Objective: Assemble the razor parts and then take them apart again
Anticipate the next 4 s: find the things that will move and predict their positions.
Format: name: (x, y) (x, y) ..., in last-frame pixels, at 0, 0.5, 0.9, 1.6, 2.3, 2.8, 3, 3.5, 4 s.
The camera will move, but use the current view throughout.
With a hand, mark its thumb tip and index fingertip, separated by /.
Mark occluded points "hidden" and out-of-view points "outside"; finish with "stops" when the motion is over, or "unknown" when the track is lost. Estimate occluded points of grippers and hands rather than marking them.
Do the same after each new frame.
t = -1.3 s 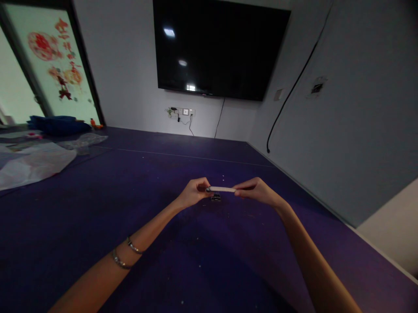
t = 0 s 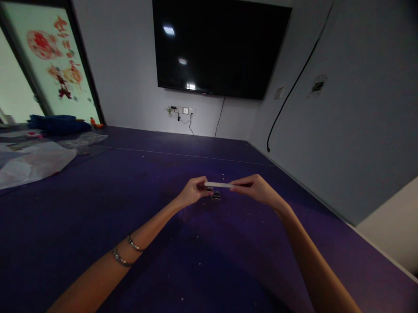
white toothbrush: (222, 185) (222, 185) (226, 183) (227, 186) (230, 176) (225, 168) (225, 176) (218, 192) (219, 189)
silver and black razor handle: (207, 189) (207, 188) (208, 189) (206, 187) (206, 194) (200, 181) (201, 180) (201, 178) (206, 182)
left hand: (216, 195)/(208, 190) (215, 194)/(206, 189) (215, 194)/(206, 190) (215, 194)/(206, 190) (214, 193)/(206, 189) (205, 181)/(205, 183) (202, 179)/(207, 181) (203, 181)/(205, 182) (206, 184)/(208, 184)
right hand: (232, 190)/(227, 186) (232, 188)/(229, 185) (235, 188)/(231, 184) (237, 190)/(232, 185) (239, 182)/(234, 179) (232, 182)/(228, 167) (229, 187)/(226, 174) (221, 203)/(218, 190) (219, 201)/(219, 188)

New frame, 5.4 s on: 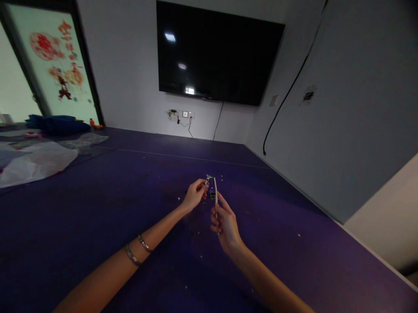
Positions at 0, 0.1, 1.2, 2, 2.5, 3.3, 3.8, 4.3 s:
white toothbrush: (216, 196) (217, 194) (214, 196) (215, 196) (228, 175) (223, 184) (223, 190) (225, 184)
silver and black razor handle: (206, 183) (207, 184) (207, 182) (203, 186) (204, 191) (206, 194) stops
left hand: (210, 186)/(210, 185) (210, 187)/(210, 186) (210, 186)/(210, 185) (206, 184)/(208, 186) (207, 187)/(209, 187) (208, 188)/(211, 190) (209, 188)/(212, 191) (210, 186)/(216, 192)
right hand: (216, 204)/(217, 192) (216, 202)/(217, 191) (214, 204)/(216, 192) (217, 205)/(217, 193) (233, 173)/(230, 191) (229, 181)/(229, 196) stops

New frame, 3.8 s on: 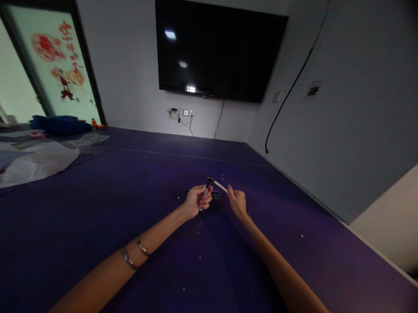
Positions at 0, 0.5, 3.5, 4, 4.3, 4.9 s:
white toothbrush: (223, 189) (225, 183) (207, 195) (207, 198) (208, 195) (209, 188)
silver and black razor handle: (205, 194) (206, 195) hidden (203, 184) stops
right hand: (229, 185)/(230, 199) (230, 183)/(229, 196) (207, 201)/(204, 210) (207, 201)/(204, 209) (208, 200)/(204, 208) (207, 196)/(205, 205)

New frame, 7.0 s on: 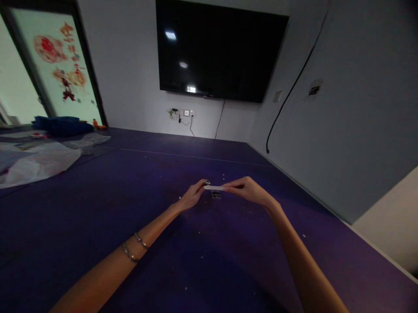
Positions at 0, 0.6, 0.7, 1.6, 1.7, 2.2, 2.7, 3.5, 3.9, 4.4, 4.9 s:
white toothbrush: (219, 188) (221, 184) (221, 191) (217, 189) (217, 187) (215, 189) (215, 189) (218, 189) (222, 183) (226, 190) (211, 212)
silver and black razor handle: (206, 183) (205, 184) (205, 184) (207, 206) (206, 206) (206, 208) (206, 207) (206, 206) (205, 200) (200, 185) (200, 186)
left hand: (208, 187)/(212, 187) (207, 187)/(211, 188) (207, 187)/(210, 187) (211, 199)/(211, 203) (210, 200)/(210, 203) (210, 201)/(210, 205) (210, 199)/(210, 201) (212, 198)/(208, 200) (211, 194)/(208, 195) (205, 179)/(204, 180) (205, 181)/(205, 182)
right hand: (226, 188)/(220, 186) (230, 187)/(224, 185) (229, 192)/(224, 190) (224, 191)/(218, 188) (225, 190)/(219, 186) (223, 191)/(217, 188) (222, 190)/(217, 187) (224, 191)/(219, 187) (225, 188)/(222, 182) (224, 183)/(220, 187) (210, 203)/(211, 206)

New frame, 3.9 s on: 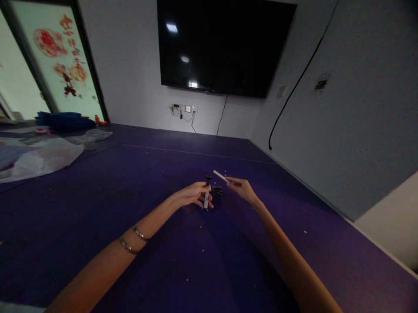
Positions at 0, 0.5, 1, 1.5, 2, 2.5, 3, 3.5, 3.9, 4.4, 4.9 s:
white toothbrush: (224, 178) (228, 185) (213, 206) stops
silver and black razor handle: (206, 196) (202, 180) (202, 181) (203, 184) (203, 187) (204, 187) (206, 189) stops
razor blade cartridge: (217, 189) (217, 189) (217, 189) (217, 189) (217, 189) (216, 186) (219, 180) (216, 176) (211, 175) stops
left hand: (212, 189)/(210, 191) (207, 174)/(206, 176) (207, 176)/(207, 177) (208, 179)/(208, 180) (209, 181)/(209, 183) (210, 182)/(210, 184) (212, 185)/(212, 186) (216, 198)/(208, 194) stops
right hand: (227, 184)/(224, 178) (226, 179)/(222, 182) (212, 198)/(213, 201) (213, 193)/(215, 197) (219, 189)/(216, 189) (220, 187)/(217, 186) (225, 183)/(218, 180) (221, 179)/(217, 176) (217, 178)/(212, 176) stops

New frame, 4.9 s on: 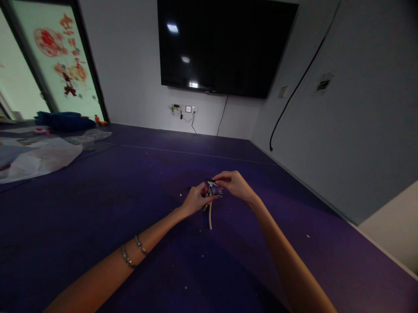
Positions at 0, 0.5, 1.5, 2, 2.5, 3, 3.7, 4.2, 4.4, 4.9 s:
silver and black razor handle: (208, 191) (209, 192) (203, 184) (205, 195) (203, 207) stops
razor blade cartridge: (211, 180) (212, 180) (202, 165) (204, 185) (202, 191) (204, 190) hidden hidden hidden hidden
dark blue razor: hidden hidden hidden (191, 190) (191, 190) (194, 190) (205, 183) (209, 184) stops
left hand: (217, 198)/(208, 195) (216, 196)/(206, 196) (207, 176)/(209, 178) (190, 176)/(191, 175) (191, 181)/(192, 179) (196, 192)/(193, 187) (206, 186)/(207, 175) (212, 191)/(214, 178) (210, 190)/(215, 179) (208, 188)/(212, 182)
right hand: (217, 183)/(211, 181) (217, 184)/(213, 182) (201, 188)/(203, 194) (205, 197)/(208, 201) (204, 201)/(208, 202) (222, 185)/(222, 189) (218, 180)/(217, 178) (212, 186)/(211, 183) (214, 186)/(212, 184) (218, 185)/(215, 183)

